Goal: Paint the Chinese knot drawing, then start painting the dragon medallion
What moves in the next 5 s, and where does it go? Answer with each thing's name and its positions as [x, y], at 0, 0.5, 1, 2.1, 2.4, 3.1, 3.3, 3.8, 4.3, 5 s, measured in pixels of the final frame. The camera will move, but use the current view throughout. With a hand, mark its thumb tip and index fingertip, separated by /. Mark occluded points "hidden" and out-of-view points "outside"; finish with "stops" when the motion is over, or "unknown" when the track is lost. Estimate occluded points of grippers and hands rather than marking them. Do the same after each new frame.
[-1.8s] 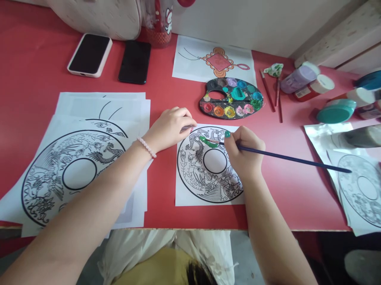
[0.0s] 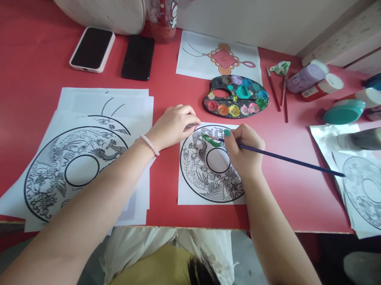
long blue paintbrush: [274, 155] [272, 156] [279, 157] [268, 154] [267, 154] [267, 154] [268, 155] [266, 153] stops

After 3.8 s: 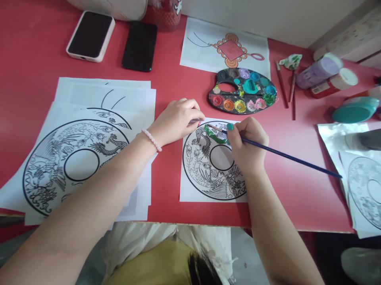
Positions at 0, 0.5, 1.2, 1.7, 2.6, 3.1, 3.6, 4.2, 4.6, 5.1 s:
long blue paintbrush: [274, 151] [272, 151] [274, 151] [280, 153] [282, 152] [280, 152] [281, 151] [284, 152] [286, 152] [283, 151]
right hand: [228, 125]/[236, 138] [226, 124]/[236, 138] [228, 123]/[239, 138] [228, 125]/[240, 140] [230, 123]/[242, 139] [230, 123]/[241, 139] [232, 123]/[241, 139] [234, 122]/[238, 136] [235, 121]/[243, 139] [234, 122]/[240, 138]

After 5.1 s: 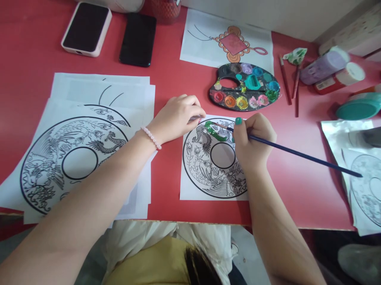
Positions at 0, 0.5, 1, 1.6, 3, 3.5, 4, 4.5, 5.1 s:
long blue paintbrush: [286, 149] [290, 149] [298, 148] [299, 149] [298, 149] stops
right hand: [236, 118]/[242, 136] [239, 119]/[245, 137] [241, 119]/[249, 138] [243, 120]/[250, 137] [244, 120]/[242, 136] [244, 120]/[241, 135] [241, 121]/[238, 134] [243, 121]/[241, 136] [244, 119]/[240, 133]

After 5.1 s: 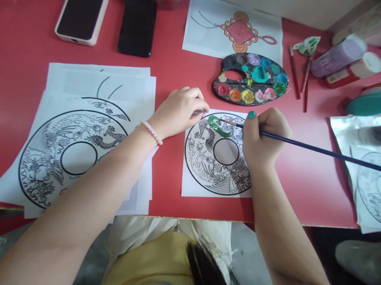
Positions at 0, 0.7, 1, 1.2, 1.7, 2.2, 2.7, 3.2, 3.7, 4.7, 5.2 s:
right hand: [251, 113]/[245, 128] [250, 115]/[256, 131] [251, 115]/[257, 132] [251, 116]/[258, 133] [251, 117]/[258, 134] [251, 117]/[259, 134] [250, 121]/[257, 136] [252, 120]/[257, 137] [250, 119]/[256, 135] [253, 121]/[260, 137] [256, 119]/[261, 137]

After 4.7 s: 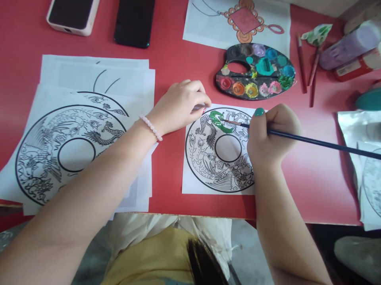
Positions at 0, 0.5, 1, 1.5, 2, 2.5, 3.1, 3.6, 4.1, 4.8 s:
long blue paintbrush: [311, 141] [320, 143] [335, 145] [334, 144] [335, 146] [330, 148] [329, 149] [314, 141] [295, 135] [293, 134]

